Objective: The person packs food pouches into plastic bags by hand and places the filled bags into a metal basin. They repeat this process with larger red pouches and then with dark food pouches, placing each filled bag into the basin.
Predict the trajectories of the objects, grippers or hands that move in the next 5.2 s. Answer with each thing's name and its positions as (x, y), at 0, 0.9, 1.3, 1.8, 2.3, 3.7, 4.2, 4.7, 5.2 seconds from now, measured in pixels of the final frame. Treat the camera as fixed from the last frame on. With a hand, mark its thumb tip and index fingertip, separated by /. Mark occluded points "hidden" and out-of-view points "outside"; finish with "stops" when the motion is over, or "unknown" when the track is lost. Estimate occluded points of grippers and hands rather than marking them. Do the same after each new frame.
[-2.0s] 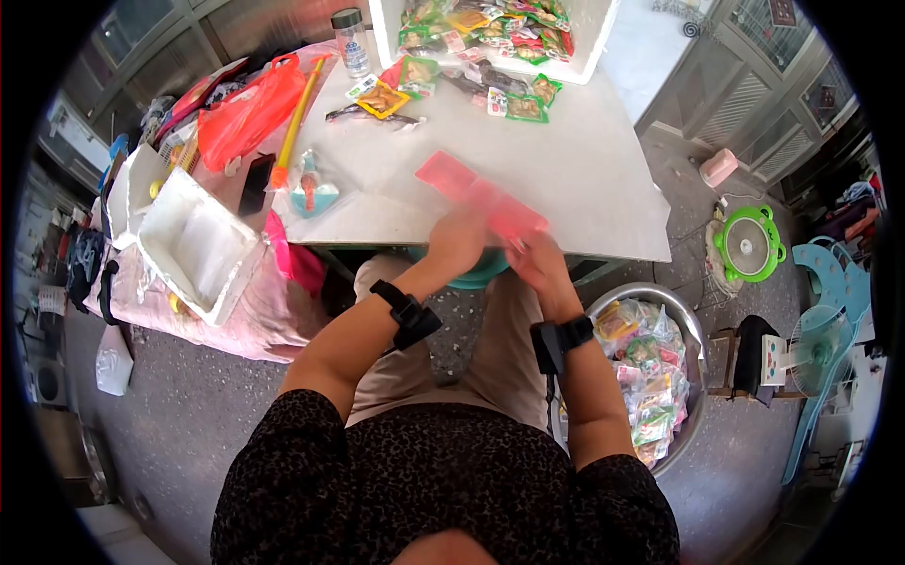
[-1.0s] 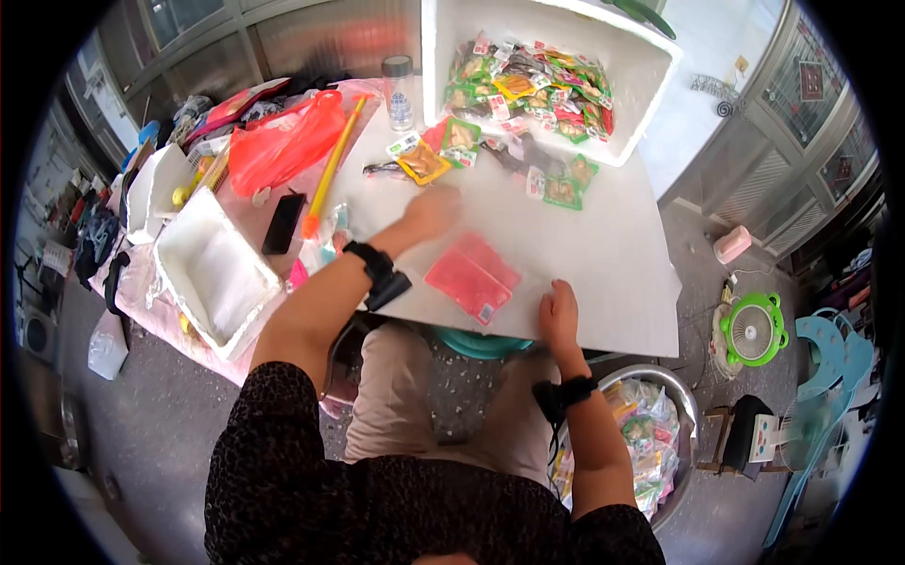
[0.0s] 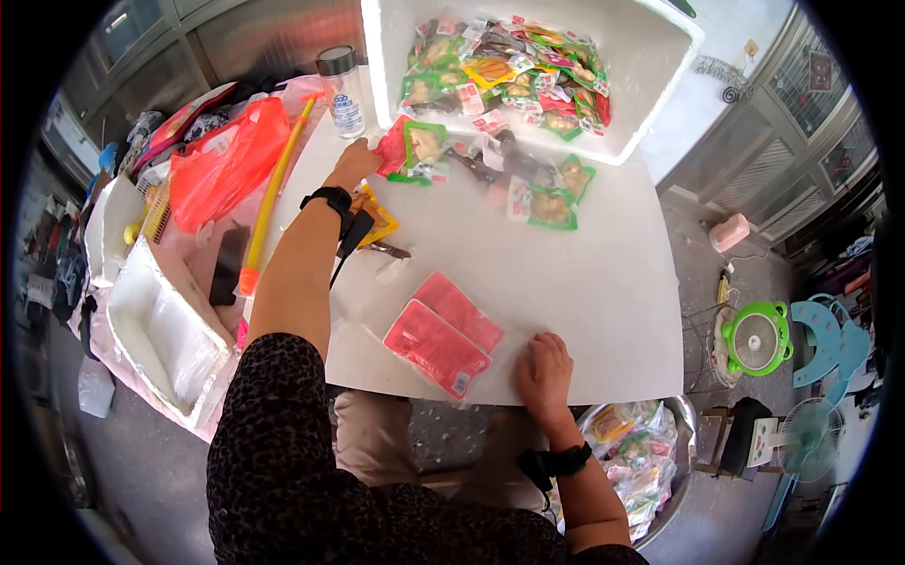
clear plastic bag: (441, 333) (435, 325) (442, 327) (444, 327) (444, 325) (493, 324) (501, 452) (614, 487) (622, 468)
large red food pouch: (436, 349) (436, 349) (417, 353) (424, 356) (419, 352) hidden hidden hidden hidden
large red food pouch: (392, 147) (499, 410) (554, 414) (523, 409) (496, 390) hidden hidden hidden hidden
left hand: (377, 157)/(367, 150) (457, 383)/(466, 373) (492, 403)/(498, 377) (490, 403)/(491, 391) (493, 416)/(503, 399) (464, 388)/(469, 378) (502, 506)/(516, 496) (403, 446)/(407, 438) (398, 447)/(401, 441)
right hand: (529, 361)/(534, 345) (560, 399)/(552, 385) (584, 418)/(580, 408) (553, 403)/(550, 392) (518, 371)/(504, 370) (570, 391)/(570, 382) (585, 533)/(591, 522) (645, 521)/(647, 517) (689, 521)/(692, 520)

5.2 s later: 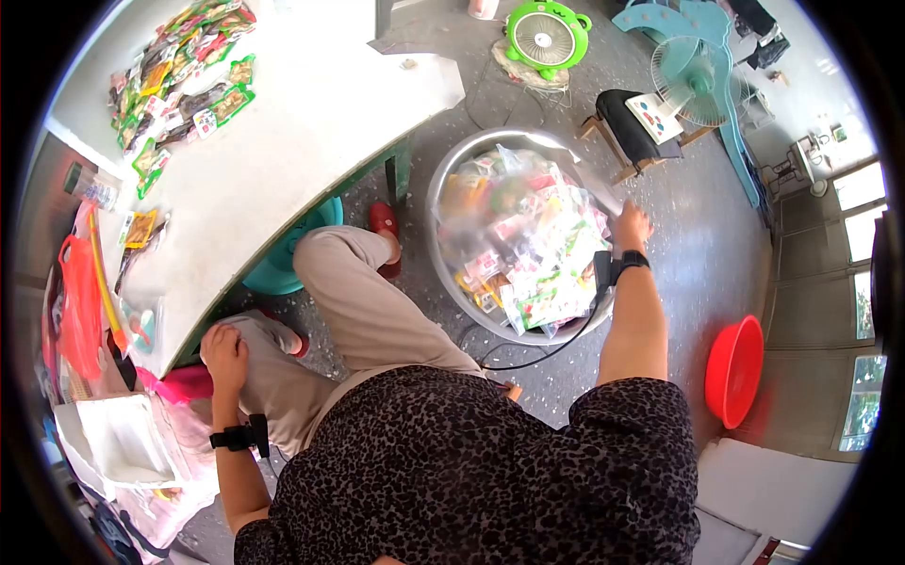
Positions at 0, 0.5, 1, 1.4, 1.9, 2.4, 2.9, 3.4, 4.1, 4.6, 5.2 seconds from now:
clear plastic bag: hidden hidden hidden (142, 437) (135, 428) (148, 333) (173, 292) (176, 287) (180, 283) (193, 260) (198, 258)
dark food pouch: (151, 239) (151, 239) (151, 239) (151, 239) (151, 239) (151, 239) (151, 239) (151, 239) (165, 210) (210, 226) (228, 227)
left hand: (240, 342)/(236, 335) (225, 351)/(219, 342) (140, 425)/(128, 422) (144, 443)/(144, 442) (129, 432)/(135, 431) (176, 326)/(177, 336) (180, 301)/(180, 300) (197, 293)/(197, 291) (193, 277)/(194, 273) (209, 247)/(209, 247) (216, 254)/(213, 252)
right hand: (617, 210)/(622, 208) (464, 201)/(461, 194) (304, 279)/(294, 265) (307, 277)/(300, 269) (300, 280)/(294, 272) (185, 312)/(187, 303) (203, 271)/(207, 270) (182, 211)/(186, 203) (199, 176)/(197, 170) (267, 201)/(266, 197) (290, 194)/(289, 188)

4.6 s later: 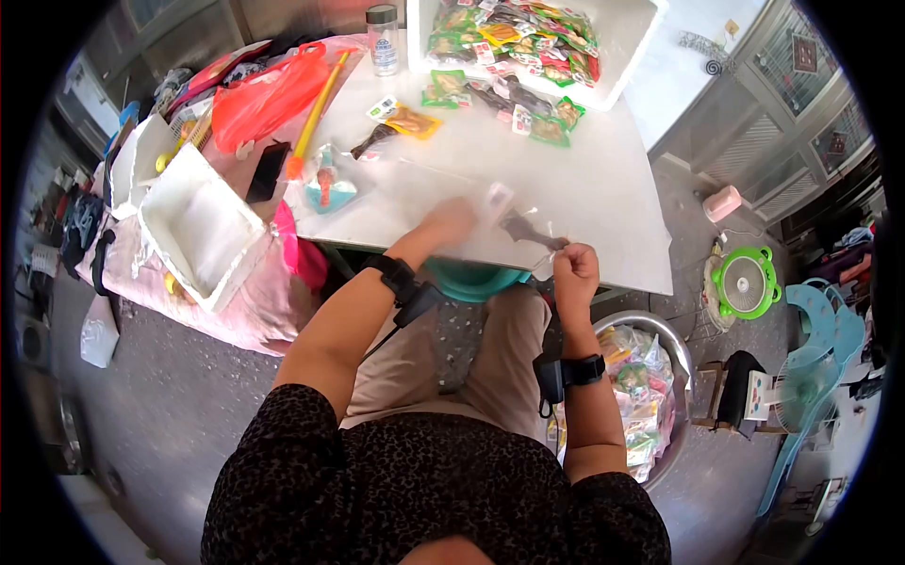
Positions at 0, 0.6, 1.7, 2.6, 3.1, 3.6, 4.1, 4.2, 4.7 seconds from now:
clear plastic bag: (431, 202) (438, 207) (439, 206) (448, 197) (448, 197) (448, 197) (448, 197) (451, 200) (453, 204)
dark food pouch: (520, 226) (532, 243) (495, 225) (463, 187) stops
dark food pouch: (373, 137) (373, 137) (373, 137) (373, 137) (383, 125) (518, 205) (562, 247) (564, 250) (530, 256)
left hand: (470, 219)/(465, 217) (470, 230)/(466, 223) (478, 241)/(493, 226) (433, 167)/(430, 155) (374, 122)/(371, 119) (498, 220)/(503, 218) (521, 257)/(515, 241) (506, 254)/(499, 243) (510, 240)/(505, 238)
right hand: (560, 253)/(564, 252) (573, 265)/(577, 262) (531, 246)/(532, 241) (529, 234)/(536, 221) (534, 236)/(534, 224) (501, 257)/(525, 222) (592, 280)/(590, 270) (596, 282)/(593, 273) (564, 270)/(558, 264)

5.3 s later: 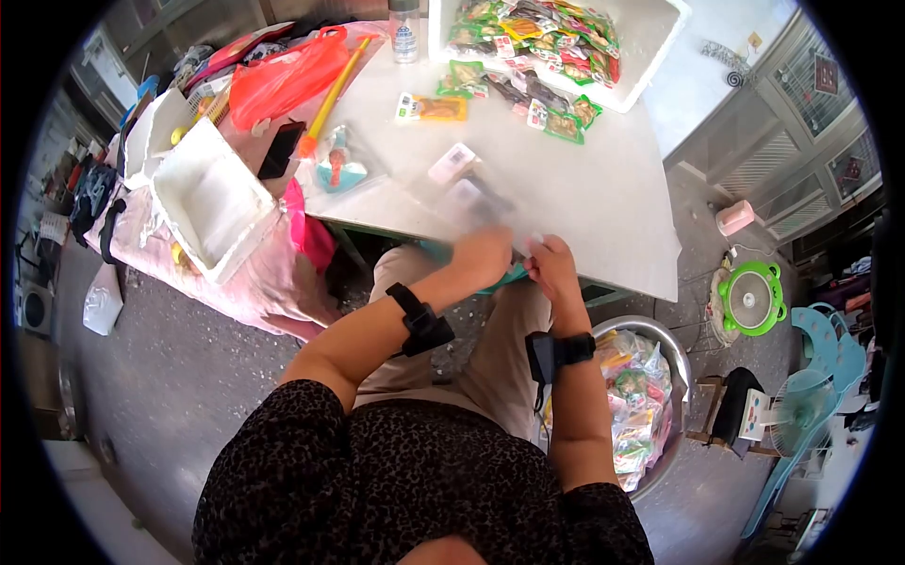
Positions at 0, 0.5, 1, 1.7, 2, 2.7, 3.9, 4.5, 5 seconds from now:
clear plastic bag: (460, 198) (463, 194) (481, 191) (481, 191) (481, 191) (473, 198) (468, 194) (467, 196) (491, 230)
dark food pouch: (489, 216) (443, 190) (464, 199) (464, 199) (464, 199) (464, 199) (449, 195) hidden hidden
dark food pouch: (506, 90) (506, 90) (519, 91) (510, 116) (518, 275) (569, 282) (516, 242) hidden hidden
left hand: (506, 245)/(504, 241) (504, 204)/(499, 198) (517, 95)/(516, 91) (517, 82)/(521, 77) (551, 254)/(561, 247) (502, 241)/(502, 231) (496, 247)/(497, 238) (498, 254)/(499, 247) (508, 266)/(508, 261)
right hand: (533, 243)/(527, 244) (548, 226)/(548, 222) (559, 225)/(564, 216) (573, 219)/(585, 209) (550, 265)/(550, 241) (599, 297)/(598, 288) (530, 246)/(521, 246) (510, 233)/(504, 236) (542, 266)/(520, 260)

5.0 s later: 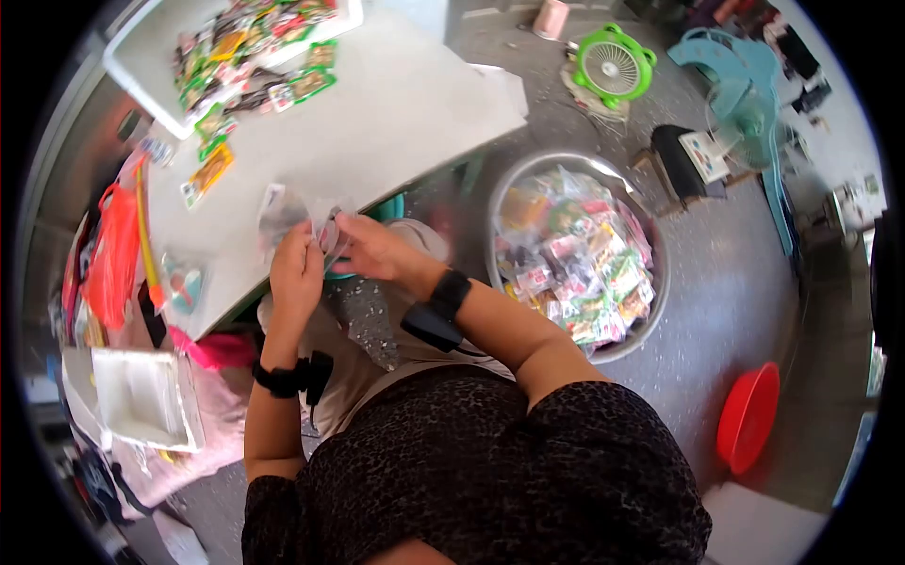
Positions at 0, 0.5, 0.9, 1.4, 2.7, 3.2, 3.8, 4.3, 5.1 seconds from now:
clear plastic bag: (293, 226) (410, 204) (598, 235) (573, 239) hidden hidden hidden hidden hidden
clear plastic bag: hidden hidden hidden hidden (130, 386) (211, 236) (240, 215) (226, 209) (219, 215)
dark food pouch: hidden hidden hidden hidden hidden (214, 114) (214, 114) (214, 114) (233, 105)
dark food pouch: hidden hidden hidden hidden hidden (221, 93) (221, 93) (221, 93) (240, 81)
left hand: (316, 244)/(314, 239) (394, 287)/(391, 269) (319, 299)/(315, 287) (248, 314)/(240, 304) (132, 390)/(138, 393) (242, 243)/(244, 245) (275, 222)/(271, 223) (245, 210)/(241, 213) (268, 218)/(263, 216)
right hand: (341, 216)/(326, 227) (453, 203)/(449, 201) (633, 237)/(636, 236) (619, 227)/(618, 227) (375, 237)/(368, 231) (265, 223)/(267, 222) (269, 204)/(269, 207) (263, 195)/(269, 200) (251, 106)/(256, 79)

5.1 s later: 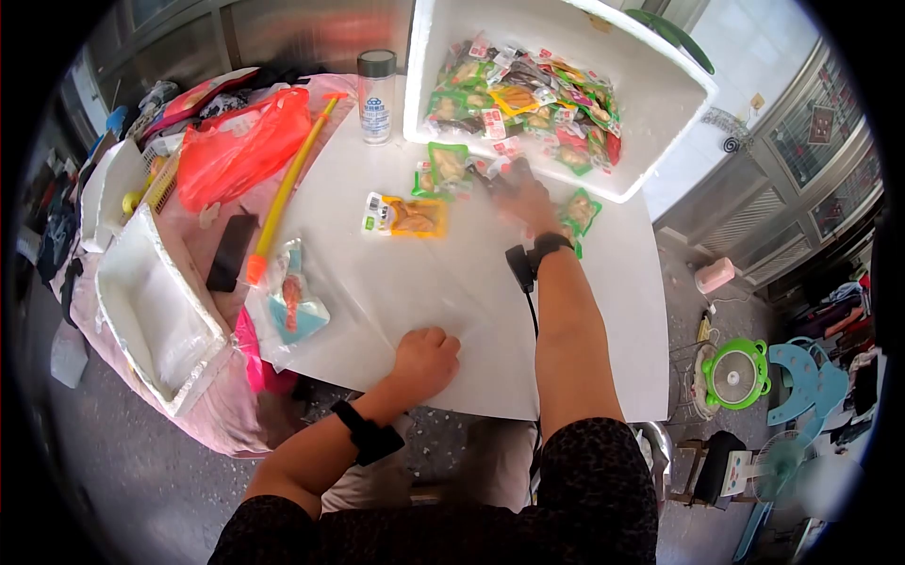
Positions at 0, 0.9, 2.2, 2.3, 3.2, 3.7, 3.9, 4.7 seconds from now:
clear plastic bag: (403, 297) (410, 322) (421, 351) (422, 354) (452, 385) (435, 349) (434, 350) (437, 368)
dark food pouch: hidden hidden (505, 405) (502, 398) (461, 356) (451, 330) stops
dark food pouch: (492, 184) (512, 309) (512, 309) (512, 309) (512, 309) (509, 306) (507, 294) (546, 423)
dark food pouch: (518, 169) (532, 271) stops
left hand: (451, 357)/(449, 353) (450, 368)/(444, 366) (464, 395)/(468, 380) (467, 398)/(469, 387) (483, 429)/(484, 422) (468, 411)/(470, 400) (466, 411)/(467, 401) (481, 410)/(478, 401)
right hand: (501, 200)/(523, 174) (560, 304)/(563, 300) (539, 421)/(534, 410) (534, 416)/(529, 404) (501, 400)/(496, 395) (541, 349)/(540, 332) (529, 336)/(526, 321) (589, 438)/(584, 430)

